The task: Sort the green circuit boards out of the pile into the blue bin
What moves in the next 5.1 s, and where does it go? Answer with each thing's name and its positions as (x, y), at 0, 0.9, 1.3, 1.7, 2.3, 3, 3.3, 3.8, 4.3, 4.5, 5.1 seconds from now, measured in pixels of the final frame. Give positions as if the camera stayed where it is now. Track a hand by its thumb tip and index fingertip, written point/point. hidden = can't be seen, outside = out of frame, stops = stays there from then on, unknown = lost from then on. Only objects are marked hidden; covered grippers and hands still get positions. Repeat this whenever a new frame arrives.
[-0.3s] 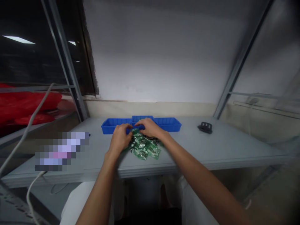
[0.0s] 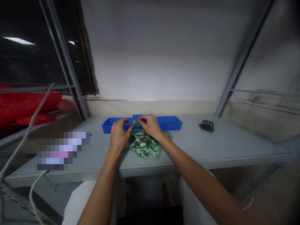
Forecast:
small green bagged circuit board: (135, 124) (143, 122) (144, 123) (143, 122) (144, 120) hidden hidden hidden hidden hidden hidden
small green bagged circuit board: hidden hidden hidden hidden hidden hidden (133, 131) (141, 116) (140, 122) (144, 128) (144, 117)
left hand: (134, 126)/(132, 122) (138, 124)/(137, 124) (138, 126)/(139, 126) (138, 124)/(137, 123) (130, 134)/(134, 129) (127, 131)/(131, 127) (127, 129)/(130, 125) (130, 126)/(131, 123) (135, 125)/(135, 125) (135, 128)/(138, 126) (136, 126)/(135, 124)
right hand: (138, 121)/(136, 123) (146, 124)/(146, 124) (150, 122)/(149, 123) (147, 124)/(146, 122) (149, 122)/(147, 120) (138, 128)/(133, 129) (136, 130)/(131, 126) (147, 115)/(143, 114) (146, 124)/(146, 122) (152, 126)/(149, 126) (149, 120)/(150, 116)

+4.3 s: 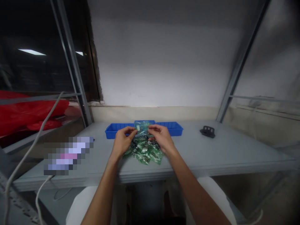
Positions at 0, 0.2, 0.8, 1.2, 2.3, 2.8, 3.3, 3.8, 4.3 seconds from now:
small green bagged circuit board: (142, 128) (146, 134) (146, 123) (146, 124) hidden hidden hidden hidden hidden
small green bagged circuit board: hidden hidden hidden hidden (143, 130) (145, 129) (145, 132) (143, 126) (146, 113)
left hand: (137, 131)/(137, 131) (137, 133)/(140, 132) (138, 132)/(137, 130) (134, 137)/(135, 136) (139, 131)/(137, 127) (141, 131)/(140, 130) (139, 133)/(141, 132) (140, 130)/(138, 127) (137, 132)/(136, 130)
right hand: (148, 130)/(148, 128) (154, 132)/(151, 131) (150, 126)/(151, 122) (153, 125)/(153, 121) (147, 132)/(145, 129) (148, 131)/(149, 130) (151, 131)/(148, 130) (147, 131)/(147, 126) (148, 113)/(150, 116)

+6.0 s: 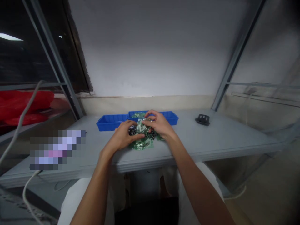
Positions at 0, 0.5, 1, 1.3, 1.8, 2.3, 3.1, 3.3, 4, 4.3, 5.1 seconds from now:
small green bagged circuit board: (142, 126) (138, 120) (138, 119) (138, 121) (138, 119) (140, 115) hidden hidden hidden hidden hidden
small green bagged circuit board: hidden hidden hidden hidden hidden (122, 142) (124, 142) (126, 139) (137, 118) (136, 118) (137, 125)
left hand: (144, 135)/(140, 126) (133, 122)/(132, 124) (134, 120)/(133, 123) (134, 123)/(133, 122) (134, 122)/(133, 124) (123, 122)/(123, 123) (124, 150)/(125, 136) (124, 147)/(125, 137) (131, 125)/(134, 113) (132, 119)/(132, 121) (133, 124)/(133, 125)
right hand: (141, 121)/(145, 118) (141, 120)/(143, 118) (142, 120)/(144, 119) (145, 122)/(144, 121) (142, 121)/(143, 123) (143, 110)/(146, 114) (132, 116)/(133, 116) (130, 127)/(130, 122) (138, 120)/(140, 119) (138, 119)/(141, 119) (140, 126)/(142, 126)

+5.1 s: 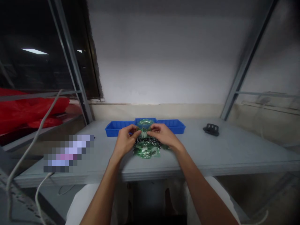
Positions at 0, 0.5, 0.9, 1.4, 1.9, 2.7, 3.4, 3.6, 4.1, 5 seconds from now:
small green bagged circuit board: (144, 133) (146, 133) (147, 132) (149, 131) (146, 110) (139, 123) (144, 122) (144, 122) hidden hidden
small green bagged circuit board: hidden hidden hidden hidden hidden hidden hidden hidden (150, 125) (144, 131)
left hand: (140, 131)/(140, 133) (139, 133)/(143, 135) (144, 131)/(143, 132) (145, 133)/(143, 134) (141, 134)/(140, 132) (125, 127)/(126, 129) (138, 139)/(139, 139) (137, 139)/(138, 138) (136, 136)/(138, 135) (139, 131)/(138, 134)
right hand: (147, 134)/(149, 133) (153, 136)/(149, 132) (149, 132)/(155, 136) (152, 132)/(155, 134) (148, 111)/(149, 114) (142, 124)/(143, 125) (160, 135)/(149, 133) (160, 136)/(149, 134) (152, 127)/(148, 126) (148, 130)/(148, 130)

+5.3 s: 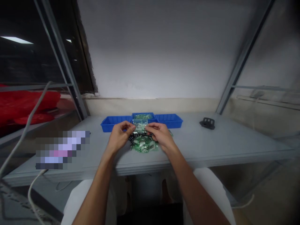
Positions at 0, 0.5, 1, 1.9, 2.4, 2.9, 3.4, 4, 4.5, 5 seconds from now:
small green bagged circuit board: (141, 127) (142, 126) (142, 127) (146, 103) hidden hidden hidden hidden hidden hidden
small green bagged circuit board: hidden hidden hidden hidden hidden (140, 143) (141, 139) (144, 129) stops
left hand: (136, 127)/(134, 129) (138, 125)/(137, 128) (138, 127)/(137, 129) (133, 126)/(133, 128) (140, 137)/(141, 134) (143, 152)/(144, 139) (143, 148)/(145, 136) (145, 133)/(140, 122) (140, 130)/(138, 131) (135, 127)/(138, 127)
right hand: (144, 127)/(145, 127) (145, 126)/(146, 127) (146, 127)/(147, 128) (152, 103)/(152, 99) (142, 117)/(142, 121) (143, 119)/(142, 117) (148, 128)/(143, 125) (149, 129)/(149, 124) (149, 130)/(150, 128) (150, 133)/(149, 130)

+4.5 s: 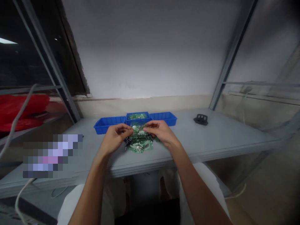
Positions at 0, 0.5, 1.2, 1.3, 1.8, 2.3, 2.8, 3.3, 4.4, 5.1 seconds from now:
small green bagged circuit board: (137, 130) (137, 128) (138, 122) (136, 114) (134, 116) hidden hidden hidden hidden hidden
small green bagged circuit board: hidden hidden hidden hidden hidden hidden (136, 140) (130, 128) (137, 126) (132, 106)
left hand: (134, 131)/(132, 131) (129, 127)/(131, 127) (134, 128)/(132, 130) (133, 129)/(131, 130) (142, 147)/(141, 139) (140, 150)/(141, 140) (141, 145)/(141, 137) (128, 123)/(125, 118) (131, 128)/(131, 127) (128, 127)/(128, 129)
right hand: (143, 129)/(145, 127) (144, 133)/(143, 129) (142, 119)/(144, 122) (139, 111)/(141, 115) (136, 112)/(136, 111) (132, 117)/(135, 121) (137, 122)/(135, 118) (135, 129)/(135, 124) (142, 126)/(141, 125) (136, 108)/(136, 107)

